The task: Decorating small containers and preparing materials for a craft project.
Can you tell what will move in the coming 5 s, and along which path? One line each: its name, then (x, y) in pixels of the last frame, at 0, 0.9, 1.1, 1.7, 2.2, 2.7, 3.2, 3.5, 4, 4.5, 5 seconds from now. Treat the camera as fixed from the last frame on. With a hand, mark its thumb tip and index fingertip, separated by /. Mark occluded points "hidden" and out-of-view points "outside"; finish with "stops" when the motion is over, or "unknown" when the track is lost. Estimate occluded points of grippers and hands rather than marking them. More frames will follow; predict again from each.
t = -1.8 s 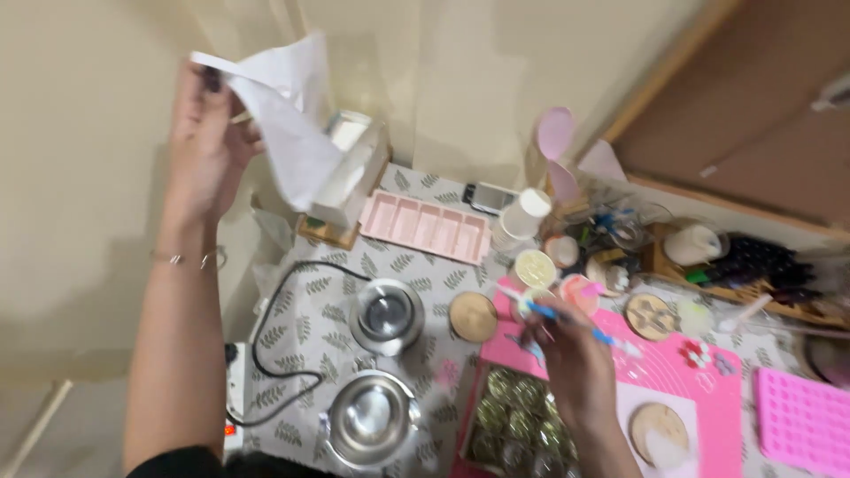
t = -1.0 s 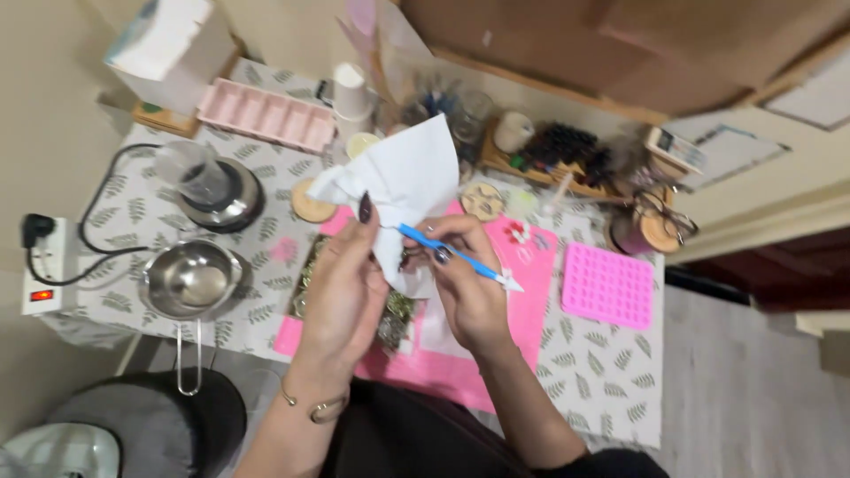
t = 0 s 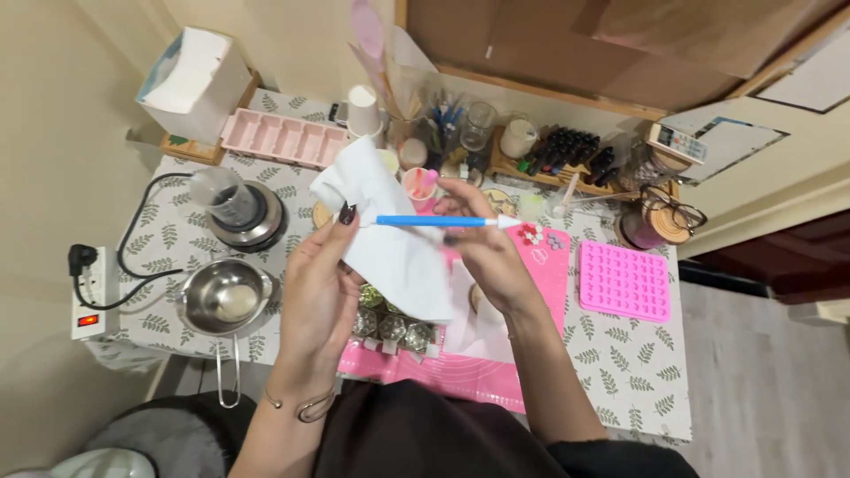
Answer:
white paper tissue: (385, 236) (418, 223) (416, 226) (401, 232) (400, 240) (418, 247) (397, 246) (393, 234) (423, 217) (363, 226) (395, 255)
blue sculpting tool with white tips: (432, 222) (454, 204) (470, 207) (493, 230) (478, 248) (473, 250) (426, 254) (420, 273) (420, 282) (493, 296) (533, 299)
left hand: (346, 220)/(369, 213) (386, 262)/(399, 264) (368, 259)/(388, 278) (384, 254)/(396, 249) (379, 247)/(392, 247) (381, 252)/(398, 260) (380, 242)/(394, 258) (360, 229)/(376, 249) (383, 255)/(402, 261) (351, 245)/(356, 238) (370, 258)/(376, 247)
right hand: (440, 240)/(431, 191) (419, 244)/(414, 236) (417, 246)/(412, 233) (406, 251)/(395, 245) (405, 258)/(397, 249) (433, 269)/(427, 266) (470, 271)/(482, 236) (440, 283)/(433, 262) (435, 288)/(410, 283) (486, 314)/(470, 293) (525, 315)/(535, 297)

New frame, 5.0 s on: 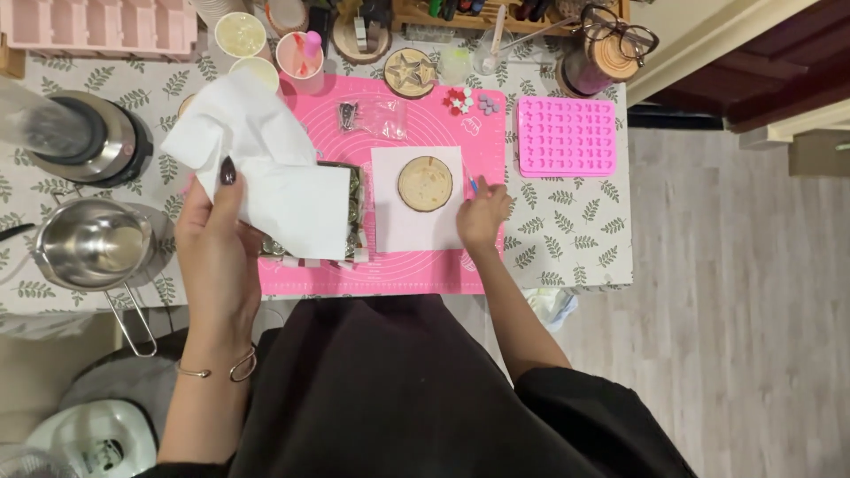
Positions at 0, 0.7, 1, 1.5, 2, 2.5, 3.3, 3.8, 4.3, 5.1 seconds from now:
white paper tissue: (266, 166) (400, 269) (404, 264) (397, 221) (415, 189) (443, 182) (373, 271) (361, 252) (386, 229) (369, 213)
blue sculpting tool with white tips: (473, 185) (476, 214) stops
clear round silicone mold: (425, 183) (425, 183) (425, 183) (425, 183) (425, 183) (425, 183) (425, 183) (419, 187) (429, 177) (347, 247)
left hand: (228, 177)/(237, 160) (382, 265)/(368, 252) (383, 254)/(380, 240) (370, 215)/(377, 198) (336, 174)/(358, 162) (380, 199)/(388, 183) (356, 292)/(365, 285) (347, 268)/(357, 252) (369, 251)/(378, 212) (318, 241)/(352, 210)
right hand: (475, 202)/(484, 180) (417, 219)/(424, 179) (422, 220)/(432, 188) (422, 207)/(405, 202) (437, 185)/(421, 180) (485, 200)/(472, 190) (422, 212)/(437, 174) (416, 217)/(440, 186) (424, 190)/(435, 161) (392, 312)/(404, 218)

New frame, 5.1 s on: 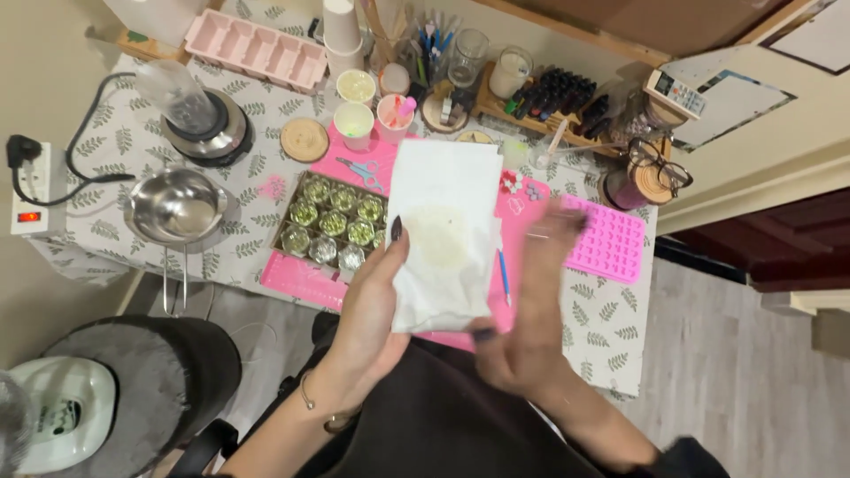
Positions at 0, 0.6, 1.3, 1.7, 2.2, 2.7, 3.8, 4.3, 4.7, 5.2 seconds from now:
white paper tissue: (444, 228) (465, 230) (501, 224) (487, 213) (499, 234) (551, 254) (490, 352) (520, 291) (471, 227) (429, 229)
clear round silicone mold: (438, 236) (456, 248) (469, 258) (463, 248) (439, 233) (443, 251) (454, 285) (446, 272) (411, 258) (369, 258)
left hand: (401, 237)/(428, 224) (414, 233)/(446, 230) (454, 229)/(452, 222) (440, 216)/(440, 227) (418, 231)/(420, 263) (398, 220)/(446, 233) (378, 225)/(503, 257) (390, 204)/(482, 248) (365, 209)/(431, 241) (308, 219)/(376, 240)
right hand: (448, 304)/(488, 225) (501, 225)/(495, 216) (478, 242)/(479, 207) (501, 220)/(481, 197) (498, 238)/(486, 211) (586, 252)/(575, 229) (508, 273)/(498, 236) (563, 237)/(540, 238) (567, 194)/(559, 181) (498, 270)/(507, 275)

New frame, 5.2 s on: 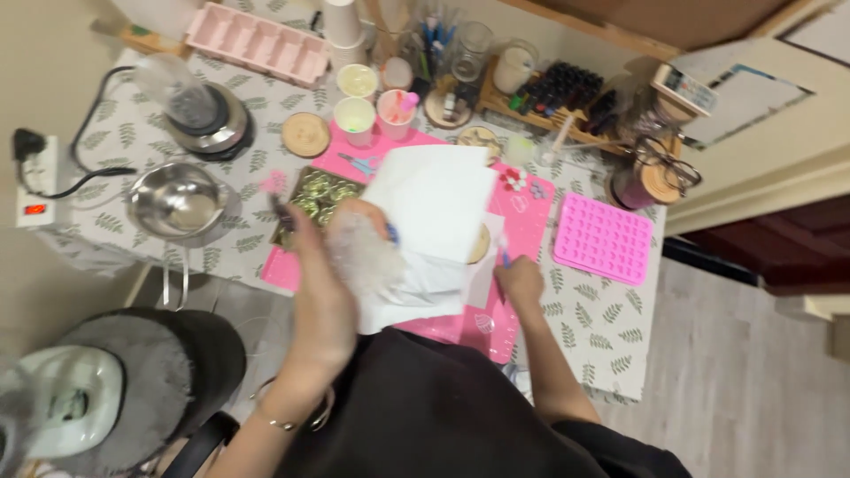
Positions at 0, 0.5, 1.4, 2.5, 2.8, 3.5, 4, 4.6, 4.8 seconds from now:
white paper tissue: (425, 226) (474, 240) (464, 216) (461, 217) (457, 217) (463, 218) (464, 219) (441, 205) (443, 205)
blue sculpting tool with white tips: (506, 260) (660, 252) (495, 310) (486, 319) (480, 323) (494, 318) (514, 334) (504, 365) (509, 364)
clear round silicone mold: (364, 255) (413, 266) (410, 242) (409, 245) (408, 244) (413, 249) (409, 254) stops
left hand: (301, 214)/(372, 237) (353, 210)/(427, 240) (364, 189)/(421, 219) (370, 197)/(422, 222) (365, 194)/(419, 218) (378, 207)/(424, 223) (364, 204)/(429, 231) (355, 212)/(418, 222) (353, 213)/(417, 222)
right hand: (501, 268)/(511, 273) (704, 277)/(705, 225) (487, 277)/(481, 260) (481, 284)/(473, 266) (477, 290)/(474, 273) (492, 283)/(484, 268) (501, 294)/(493, 285) (480, 313)/(472, 295) (484, 315)/(475, 294)

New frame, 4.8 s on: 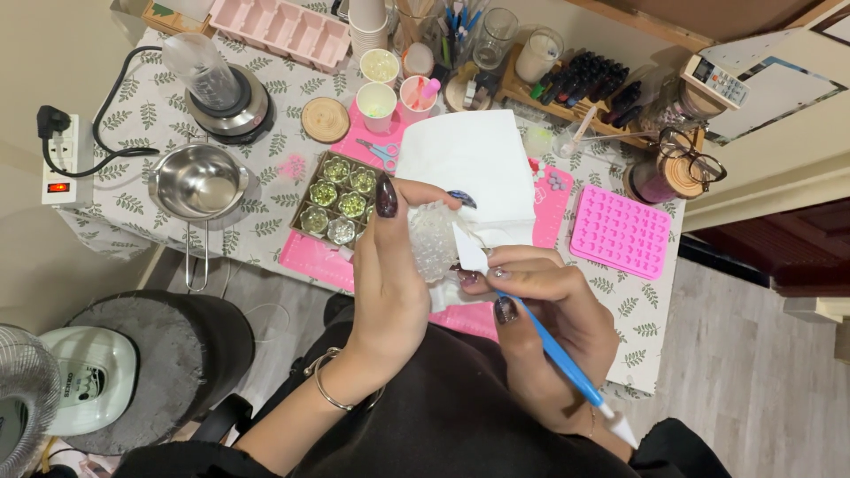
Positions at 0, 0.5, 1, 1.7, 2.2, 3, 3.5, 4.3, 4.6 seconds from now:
white paper tissue: (471, 193) (478, 194) (483, 195) (487, 189) (489, 189) (491, 190) (488, 200) (472, 189) (471, 191)
blue sculpting tool with white tips: (547, 343) (555, 338) (556, 333) (554, 331) (558, 331) (563, 328) (551, 343) (538, 345) (536, 346)
left hand: (385, 198)/(443, 210) (390, 196)/(450, 215) (395, 196)/(452, 212) (402, 199)/(458, 214) (402, 198)/(457, 212) (400, 194)/(458, 210) (392, 191)/(447, 209) stops
right hand: (508, 303)/(500, 282) (516, 302)/(508, 292) (514, 290)/(509, 280) (515, 291)/(512, 277) (526, 288)/(521, 281) (534, 290)/(527, 283) (512, 309)/(503, 293) (495, 309)/(484, 286) (497, 303)/(485, 283)

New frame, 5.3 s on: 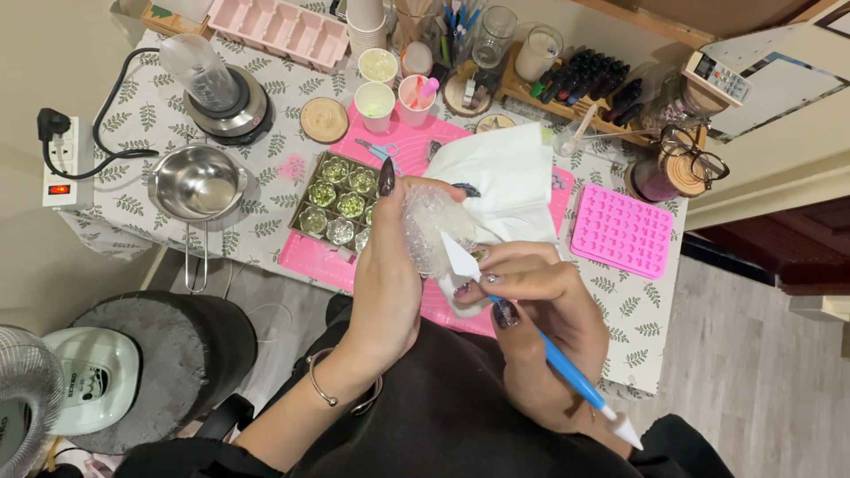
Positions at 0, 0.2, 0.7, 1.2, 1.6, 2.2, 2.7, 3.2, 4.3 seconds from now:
white paper tissue: (494, 199) (497, 193) (500, 189) (497, 191) (498, 191) (501, 201) (492, 192) (487, 188) (483, 177)
blue sculpting tool with white tips: (545, 347) (546, 347) (565, 350) (545, 360) (539, 355) (579, 364) (583, 362) (558, 354) (561, 353)
clear round silicone mold: (438, 231) (438, 232) (434, 232) (438, 232) (438, 233) (427, 233) (430, 240) (424, 235) (420, 238)
left hand: (387, 191)/(449, 200) (386, 189)/(454, 203) (382, 189)/(452, 202) (385, 191)/(451, 203) (385, 190)/(454, 204) (369, 183)/(451, 193) (375, 190)/(455, 208) (368, 192)/(446, 200) (360, 201)/(442, 204)
right hand: (501, 301)/(494, 294) (505, 304)/(494, 289) (525, 306)/(515, 296) (499, 319)/(485, 310) (497, 321)/(481, 310) (541, 321)/(523, 306) (544, 324)/(520, 302) (514, 308)/(501, 289) (519, 303)/(503, 286)

